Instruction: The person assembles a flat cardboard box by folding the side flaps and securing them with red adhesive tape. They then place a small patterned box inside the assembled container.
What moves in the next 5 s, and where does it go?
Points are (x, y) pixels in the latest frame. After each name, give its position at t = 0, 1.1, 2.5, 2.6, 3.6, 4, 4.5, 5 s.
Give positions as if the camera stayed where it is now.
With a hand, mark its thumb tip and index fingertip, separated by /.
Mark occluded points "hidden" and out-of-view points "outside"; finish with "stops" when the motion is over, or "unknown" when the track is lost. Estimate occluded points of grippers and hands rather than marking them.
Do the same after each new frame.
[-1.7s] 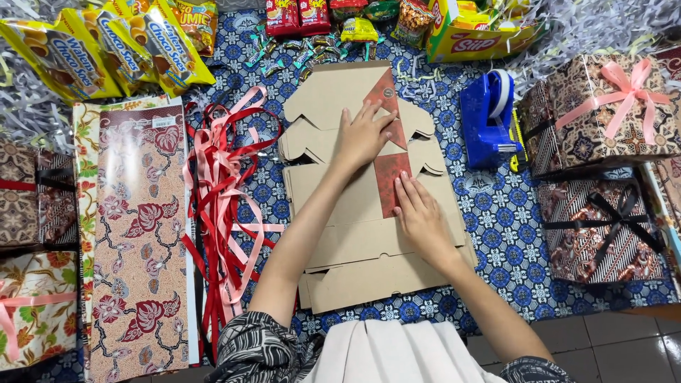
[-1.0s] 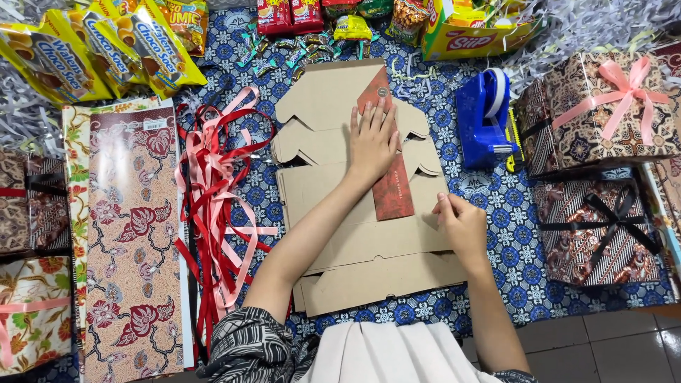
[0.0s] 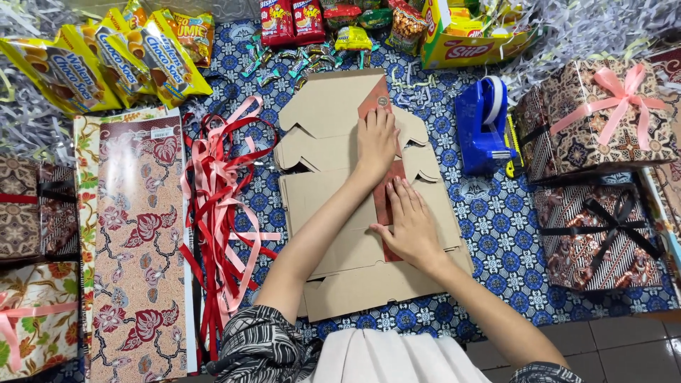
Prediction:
left hand: (399, 130)/(389, 115) (397, 100)/(392, 80) (301, 87)/(291, 90) (293, 88)/(286, 99) (317, 114)/(308, 141) (323, 140)/(320, 152) (308, 167)/(298, 169) (309, 221)/(278, 199)
right hand: (368, 226)/(389, 185) (364, 201)/(385, 160) (343, 92)/(341, 84) (342, 92)/(341, 83) (327, 115)/(331, 103) (325, 118)/(330, 110) stops

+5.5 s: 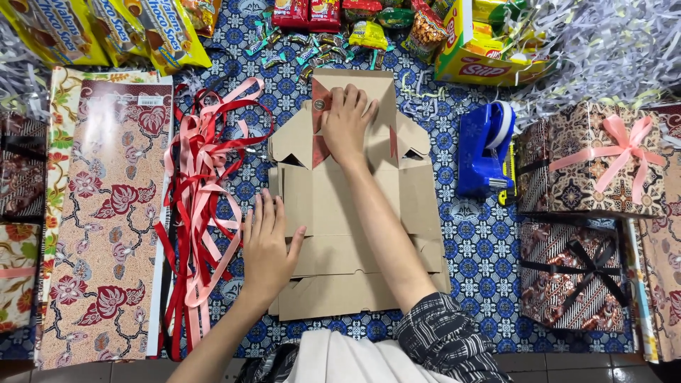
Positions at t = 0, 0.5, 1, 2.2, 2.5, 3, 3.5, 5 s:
flat cardboard box with red printed flaps: (346, 181) (349, 182) (353, 182) (354, 181) (354, 182) (355, 182) (355, 180) (321, 148)
left hand: (305, 227)/(280, 200) (329, 247)/(302, 204) (348, 254)/(345, 218) (317, 253)/(315, 245) (330, 264)/(343, 247) (347, 254)/(340, 217) (346, 251)/(339, 218) (324, 241)/(308, 196)
right hand: (331, 115)/(334, 102) (332, 116)/(333, 89) (335, 113)/(332, 93) (337, 118)/(332, 92) (337, 118)/(330, 93) (295, 113)/(312, 82) (344, 180)/(359, 159) (375, 210)/(357, 202)

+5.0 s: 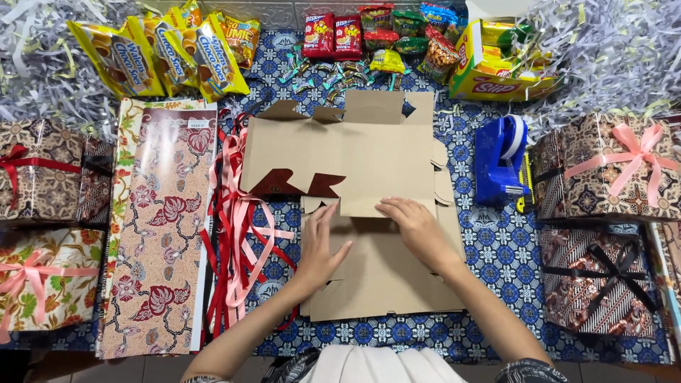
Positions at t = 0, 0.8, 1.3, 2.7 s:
flat cardboard box with red printed flaps: (346, 160) (345, 129) (349, 128) (352, 127)
left hand: (349, 243)/(335, 202) (356, 163)/(347, 169) (370, 171)/(362, 171) (361, 166)/(358, 166)
right hand: (396, 214)/(379, 207) (431, 182)/(410, 176) (429, 169)/(432, 161) (404, 161)/(417, 154)

